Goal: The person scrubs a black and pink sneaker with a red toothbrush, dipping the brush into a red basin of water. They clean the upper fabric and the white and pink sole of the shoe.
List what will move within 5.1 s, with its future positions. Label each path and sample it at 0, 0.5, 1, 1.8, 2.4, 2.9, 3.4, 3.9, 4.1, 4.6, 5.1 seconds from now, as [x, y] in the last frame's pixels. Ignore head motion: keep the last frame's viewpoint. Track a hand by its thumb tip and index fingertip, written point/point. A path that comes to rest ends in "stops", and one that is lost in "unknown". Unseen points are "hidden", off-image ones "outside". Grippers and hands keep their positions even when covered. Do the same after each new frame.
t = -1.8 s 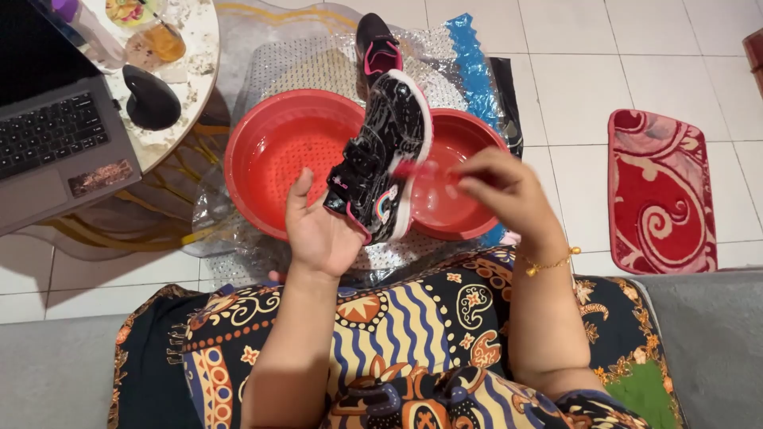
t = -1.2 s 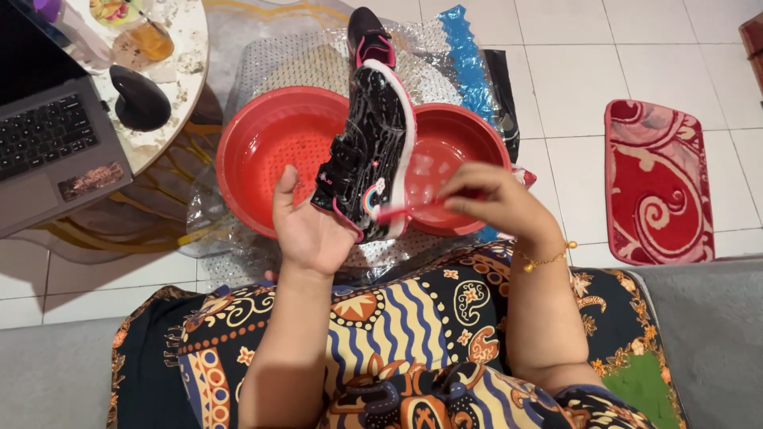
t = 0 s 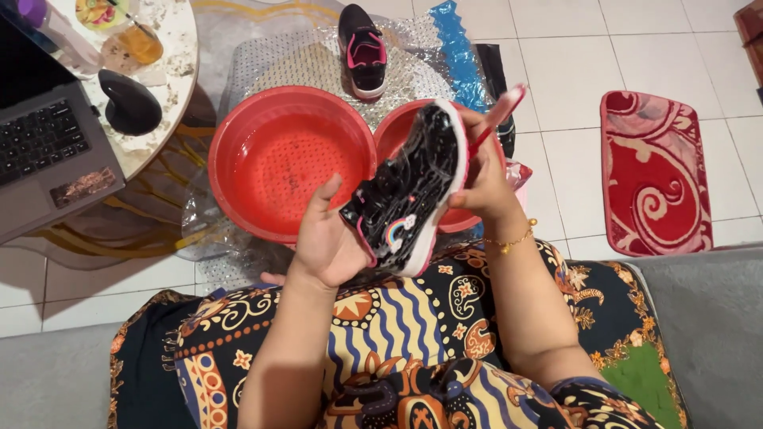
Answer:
black and pink sneaker: [411, 191] [397, 180] [346, 161] [351, 157] [348, 151] [362, 154] [362, 152] [368, 153] [371, 153] [341, 156] [349, 160]
red toothbrush: [486, 129] [441, 138] [436, 186] [429, 193] [423, 201] [433, 187] [412, 217] [432, 182] [426, 206] [425, 193] [409, 204]
left hand: [337, 173]/[396, 175] [391, 211]/[412, 203] [357, 172]/[349, 160] [334, 164]/[367, 149] [333, 167]/[374, 162] [341, 171]/[371, 185] [341, 175]/[372, 184] [357, 173]/[364, 201] [354, 180]/[365, 205] [289, 163]/[330, 148] [284, 166]/[332, 141]
right hand: [446, 202]/[453, 108] [449, 129]/[439, 120] [437, 206]/[438, 184] [449, 217]/[444, 197] [444, 220]/[438, 204] [452, 204]/[444, 191] [440, 226]/[436, 214] [457, 198]/[449, 187] [453, 211]/[442, 201] [447, 209]/[441, 194] [429, 221]/[423, 205]

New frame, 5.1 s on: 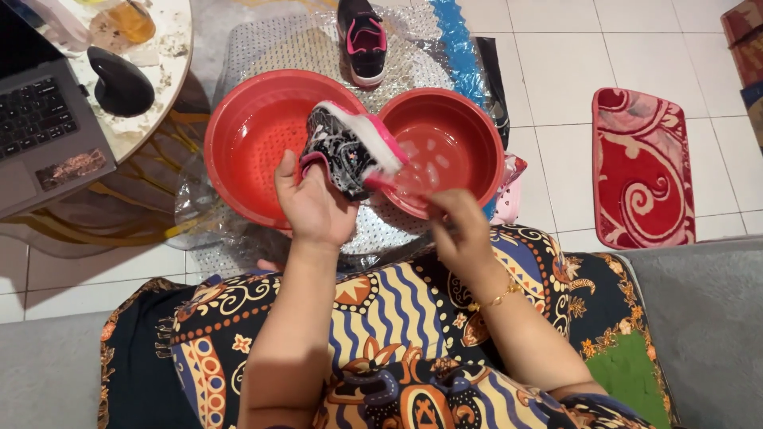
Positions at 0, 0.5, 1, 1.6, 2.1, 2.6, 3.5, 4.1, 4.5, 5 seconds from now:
black and pink sneaker: [351, 148] [357, 151] [357, 153] [366, 154] [365, 155] [365, 155] [355, 152] stops
red toothbrush: [409, 194] [400, 210] [433, 176] [432, 187] [415, 197] [401, 209] [432, 188] [431, 188] [433, 185] [442, 181]
left hand: [285, 152]/[333, 129] [283, 148]/[337, 126] [284, 148]/[333, 134] [285, 147]/[331, 146] [285, 153]/[339, 136] [282, 151]/[341, 131] [342, 167]/[352, 154] [349, 179]/[348, 179] [353, 182]/[349, 167] [359, 188]/[352, 163]
right hand: [429, 212]/[423, 196] [417, 223]/[414, 207] [443, 196]/[444, 181] [437, 199]/[438, 186] [428, 207]/[425, 196] [424, 217]/[420, 204] [440, 199]/[441, 184] [443, 200]/[444, 188] [448, 197]/[447, 184] [456, 190]/[457, 179]

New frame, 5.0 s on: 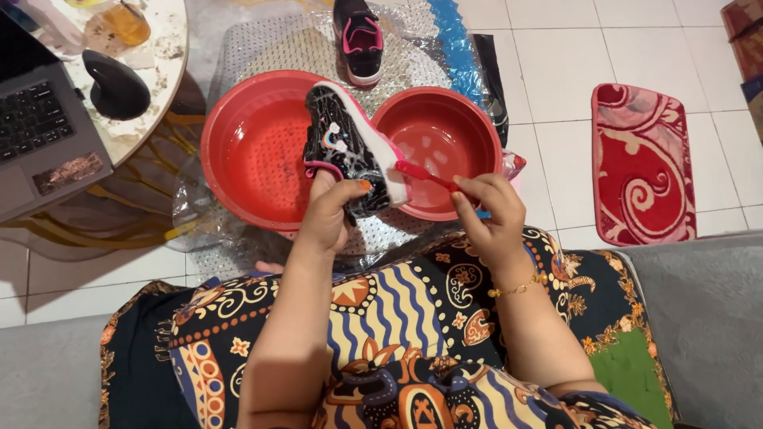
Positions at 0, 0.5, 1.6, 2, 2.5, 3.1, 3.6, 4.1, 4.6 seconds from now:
black and pink sneaker: [354, 148] [358, 150] [361, 152] [369, 153] [385, 169] [384, 171] [389, 175] [390, 180] [393, 181]
red toothbrush: [440, 181] [439, 195] [443, 199] [444, 197] [455, 167] [460, 158] [456, 186] [471, 139] [464, 180]
left hand: [357, 189]/[349, 164] [362, 192]/[353, 162] [356, 188]/[352, 155] [356, 192]/[355, 163] [365, 202]/[372, 168] [365, 202]/[375, 165] [369, 205]/[383, 167] [376, 211]/[394, 169] [374, 211]/[393, 169]
right hand: [454, 191]/[455, 179] [452, 199]/[452, 190] [454, 205]/[456, 195] [452, 201]/[453, 192] [466, 178]/[466, 171] [469, 171]/[470, 162] [461, 195]/[460, 185] [483, 160]/[482, 151] [469, 187]/[470, 176]

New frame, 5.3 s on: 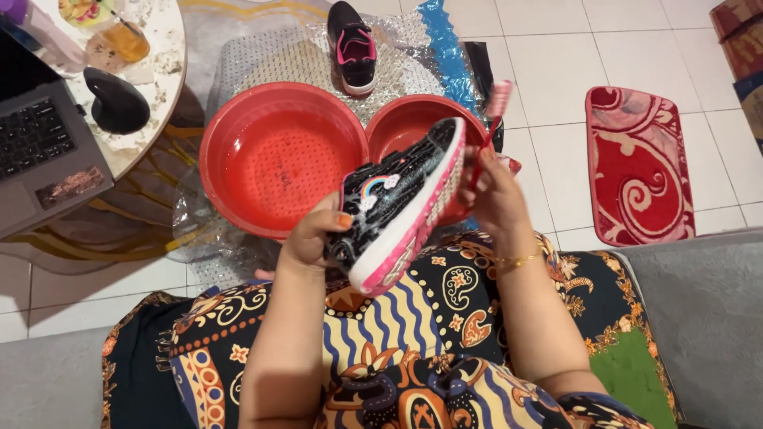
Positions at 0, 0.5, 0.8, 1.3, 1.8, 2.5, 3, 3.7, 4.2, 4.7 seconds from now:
black and pink sneaker: [403, 205] [405, 174] [405, 157] [369, 148] [370, 147] [367, 146] [363, 147] [395, 162] [399, 166] [406, 157]
red toothbrush: [490, 131] [487, 134] [471, 121] [424, 158] [425, 164] [404, 166] [432, 147] [432, 183] [428, 163] [466, 141]
left hand: [361, 219]/[392, 191] [317, 167]/[337, 164] [397, 219]/[351, 141] [382, 171]/[330, 142] [379, 162]/[332, 149] [379, 162]/[329, 151] [379, 163]/[323, 149] [406, 189]/[373, 150] [411, 196]/[380, 155] [402, 192]/[362, 151]
right hand: [481, 151]/[463, 152] [479, 134]/[451, 144] [472, 117]/[449, 135] [423, 173]/[428, 167] [442, 186]/[436, 173] [421, 190]/[416, 171] [444, 176]/[441, 158] [434, 190]/[428, 179] [444, 180]/[438, 170] [475, 143]/[452, 155]

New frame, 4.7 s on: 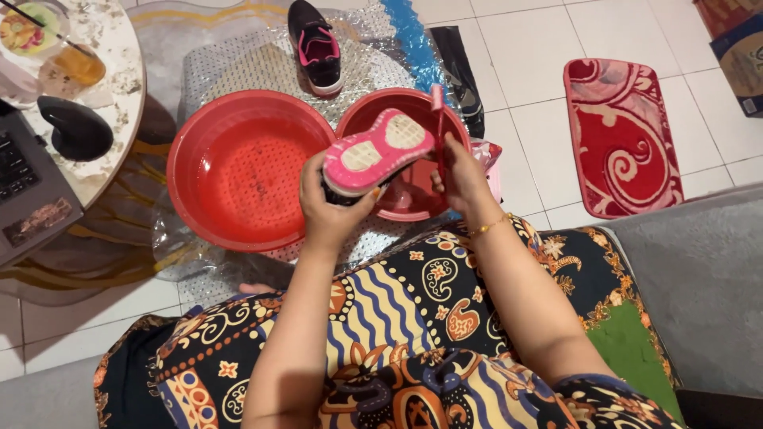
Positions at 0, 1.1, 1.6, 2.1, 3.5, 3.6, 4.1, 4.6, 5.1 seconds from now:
black and pink sneaker: [377, 155] [358, 150] [359, 155] stops
red toothbrush: [440, 131] [431, 136] [406, 181] [406, 151] [393, 171] [393, 169] [399, 170] [400, 174] [400, 168]
right hand: [449, 132]/[428, 146] [448, 166]/[438, 153] [425, 193]/[418, 180] [424, 174]/[421, 167] [408, 183]/[405, 179] [409, 182]/[404, 176] [415, 181]/[411, 176] stops

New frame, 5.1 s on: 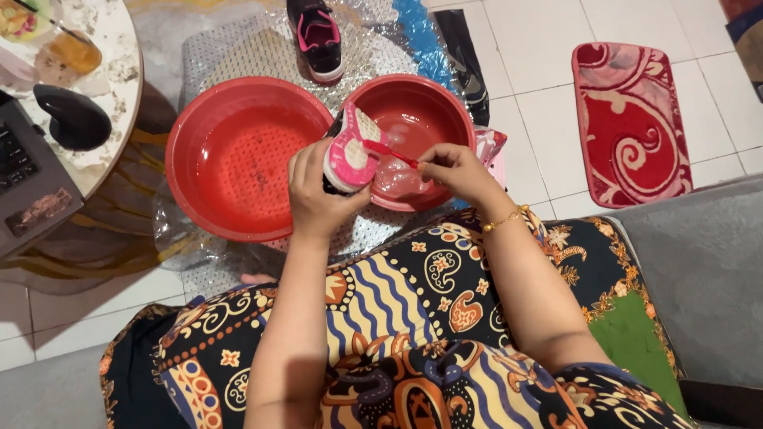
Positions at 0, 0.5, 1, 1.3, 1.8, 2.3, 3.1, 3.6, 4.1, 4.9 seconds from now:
red toothbrush: [401, 157] [391, 159] [385, 166] [386, 164] [380, 165] [399, 169] [401, 176] [401, 179] [413, 144] [405, 168]
right hand: [418, 168]/[413, 163] [405, 169]/[401, 164] [399, 174]/[396, 169] [401, 172]/[399, 170] [396, 173]/[392, 169] [414, 177]/[411, 176] [417, 184]/[413, 180] [414, 184]/[410, 182] [421, 160]/[423, 146] [414, 181]/[403, 175]

